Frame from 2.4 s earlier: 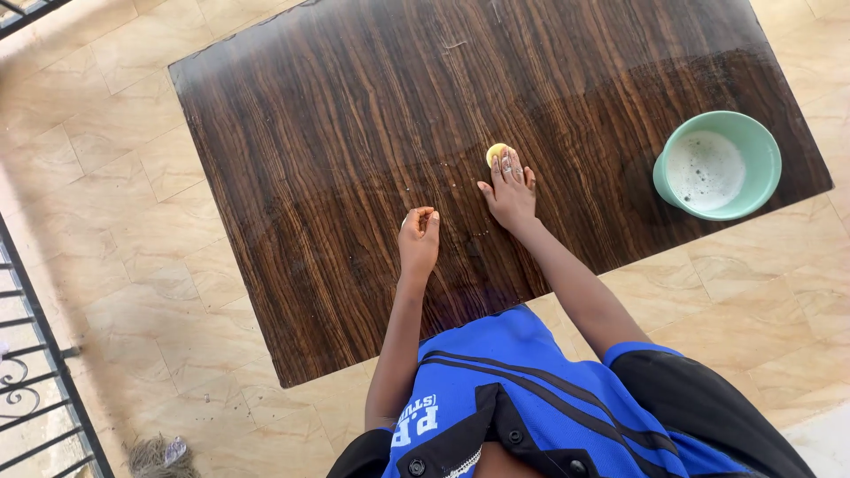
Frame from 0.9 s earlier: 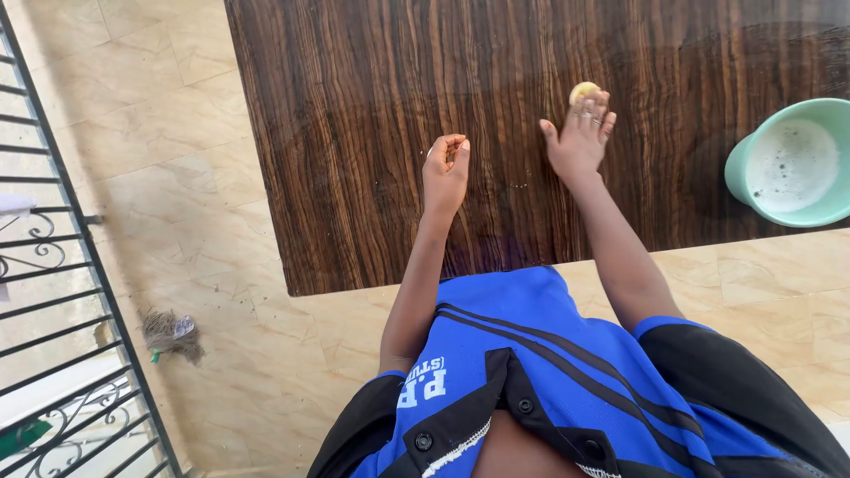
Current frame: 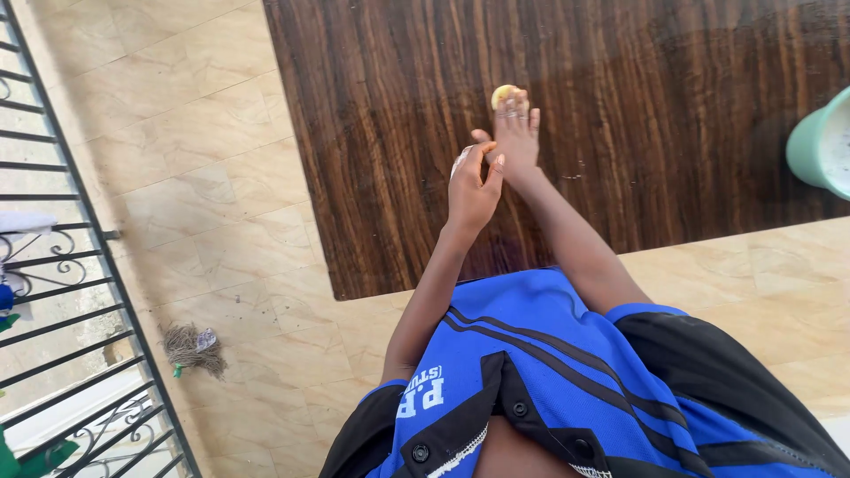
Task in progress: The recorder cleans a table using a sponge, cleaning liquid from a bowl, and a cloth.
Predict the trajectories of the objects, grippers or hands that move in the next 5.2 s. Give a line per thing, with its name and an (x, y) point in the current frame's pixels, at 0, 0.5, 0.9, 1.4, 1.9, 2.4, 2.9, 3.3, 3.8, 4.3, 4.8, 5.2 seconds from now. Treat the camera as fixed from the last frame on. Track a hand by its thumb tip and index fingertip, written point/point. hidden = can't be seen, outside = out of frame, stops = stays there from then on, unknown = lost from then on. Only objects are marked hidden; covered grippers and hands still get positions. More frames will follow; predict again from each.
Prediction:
round yellow sponge: (506, 100) (530, 120) (379, 173) (481, 109) (470, 120) (351, 193) (311, 178) (351, 146) (405, 182) (376, 198) (556, 135) (543, 156)
left hand: (501, 160)/(493, 146) (428, 167)/(422, 155) (413, 168)/(407, 156) (404, 160)/(401, 152) (386, 164)/(385, 156) (366, 171)/(365, 164) (343, 175)/(339, 168) (325, 190)/(327, 185) (328, 192)/(330, 187) (406, 183)/(406, 176) (471, 195)/(470, 190) (517, 192)/(515, 188)
right hand: (475, 130)/(506, 95) (488, 146)/(520, 116) (364, 208)/(382, 164) (448, 134)/(484, 105) (446, 149)/(471, 117) (358, 228)/(360, 193) (311, 222)/(309, 177) (343, 179)/(352, 141) (394, 220)/(405, 177) (374, 239)/(393, 188) (516, 167)/(553, 132) (524, 185)/(544, 150)

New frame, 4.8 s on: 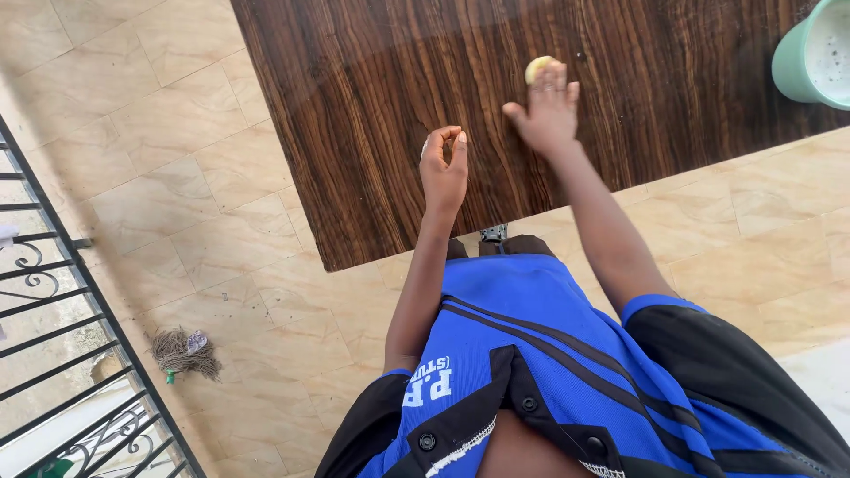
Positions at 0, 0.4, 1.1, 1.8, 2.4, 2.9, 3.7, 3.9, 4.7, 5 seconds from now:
round yellow sponge: (541, 72) (530, 94) (546, 115) (536, 148) (485, 185) (532, 183) (455, 224) (536, 178) (504, 130) (405, 166)
left hand: (461, 135)/(459, 131) (508, 128)/(506, 125) (541, 130)/(537, 126) (563, 135)/(555, 121) (552, 158)/(544, 147) (531, 192)/(530, 185) (523, 209)/(517, 201) (469, 211)/(469, 204) (385, 204)/(386, 198) (337, 203)/(340, 196)
right hand: (502, 110)/(537, 70) (513, 126)/(530, 88) (534, 145)/(546, 111) (532, 174)/(544, 137) (479, 226)/(498, 183) (500, 219)/(534, 181) (448, 265)/(464, 222) (517, 202)/(539, 171) (489, 153)/(504, 122) (381, 199)/(404, 159)

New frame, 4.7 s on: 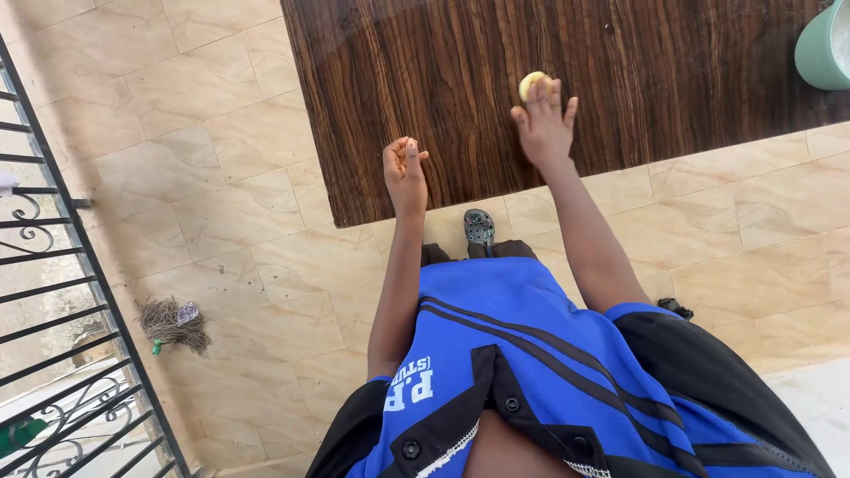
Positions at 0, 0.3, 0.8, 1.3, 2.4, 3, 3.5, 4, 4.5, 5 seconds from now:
round yellow sponge: (534, 88) (431, 115) (444, 99) (382, 163) (454, 136) (555, 170) (715, 158) outside outside outside
mint green plastic bowl: (826, 46) (826, 46) (826, 46) (826, 46) (826, 46) (826, 46) (826, 46) (826, 46) (826, 46) (845, 53)
left hand: (410, 144)/(411, 140) (362, 137)/(365, 132) (309, 138)/(316, 133) (306, 140)/(313, 134) (414, 150)/(414, 147) (551, 162)/(551, 153) (714, 144)/(707, 140) outside outside outside
right hand: (517, 109)/(534, 81) (404, 146)/(430, 109) (419, 126)/(443, 99) (368, 194)/(386, 159) (454, 147)/(449, 136) (579, 173)/(572, 159) (744, 168)/(743, 151) outside outside outside

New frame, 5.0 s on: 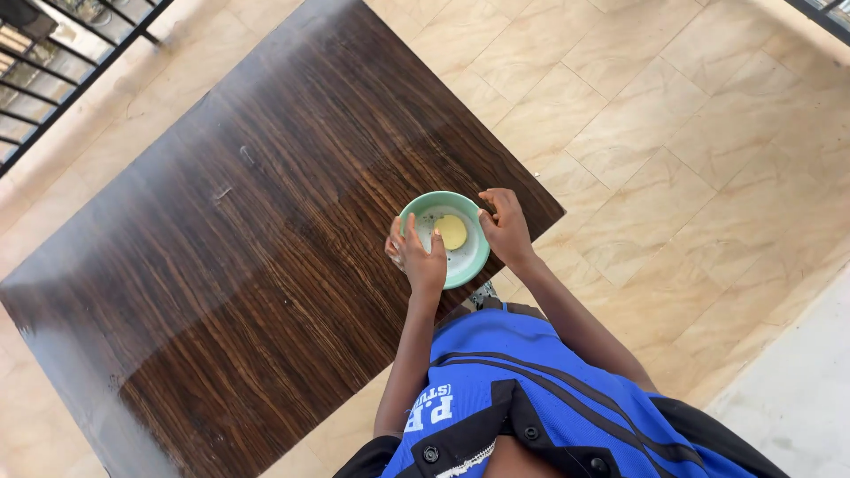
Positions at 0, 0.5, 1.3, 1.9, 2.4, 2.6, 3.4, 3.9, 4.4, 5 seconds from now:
round yellow sponge: (450, 232) (447, 233) (362, 391) outside outside outside outside outside outside outside
mint green plastic bowl: (444, 239) (441, 239) (373, 368) outside outside outside outside outside outside outside
left hand: (437, 233)/(413, 216) (412, 237)/(389, 236) (335, 437)/(329, 437) outside outside outside outside outside outside outside
right hand: (478, 211)/(481, 194) (466, 209)/(462, 199) (351, 352)/(349, 346) outside outside outside outside outside outside outside

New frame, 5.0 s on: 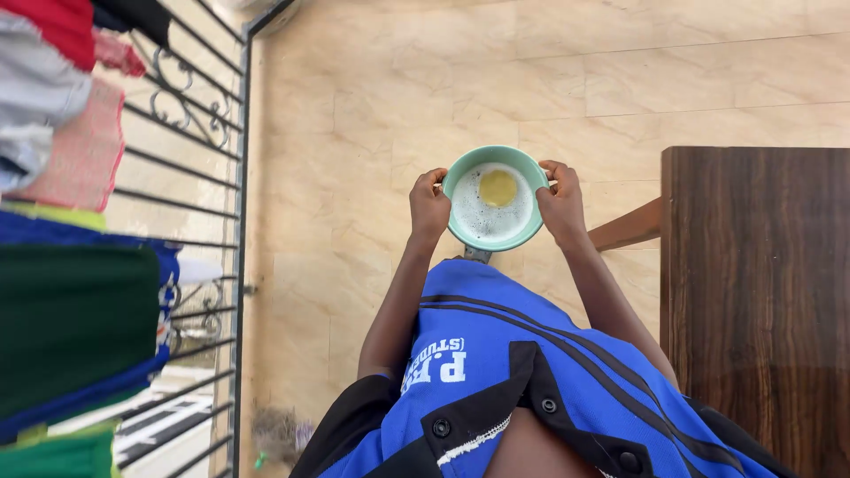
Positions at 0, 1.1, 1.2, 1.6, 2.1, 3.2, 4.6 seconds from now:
round yellow sponge: (498, 187) (747, 11) (775, 4) outside outside (829, 234) (829, 234)
mint green plastic bowl: (494, 198) (739, 8) outside outside outside outside outside
left hand: (437, 192)/(445, 170) outside outside outside outside outside (604, 447)/(613, 464)
right hand: (541, 190)/(541, 165) outside outside outside outside outside (610, 464)/(612, 473)

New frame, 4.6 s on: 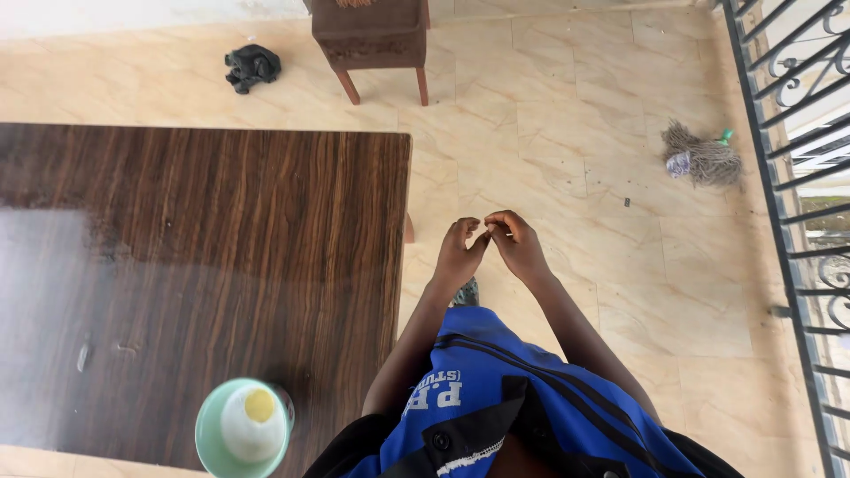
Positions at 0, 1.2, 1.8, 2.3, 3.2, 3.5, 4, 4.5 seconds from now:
folded brown cloth: (355, 3) (355, 3) (355, 3) (355, 3) (353, 3) (360, 27) (370, 54) (375, 56)
left hand: (486, 236)/(477, 222) outside outside outside outside outside outside outside
right hand: (491, 228)/(488, 221) outside outside outside outside outside outside outside

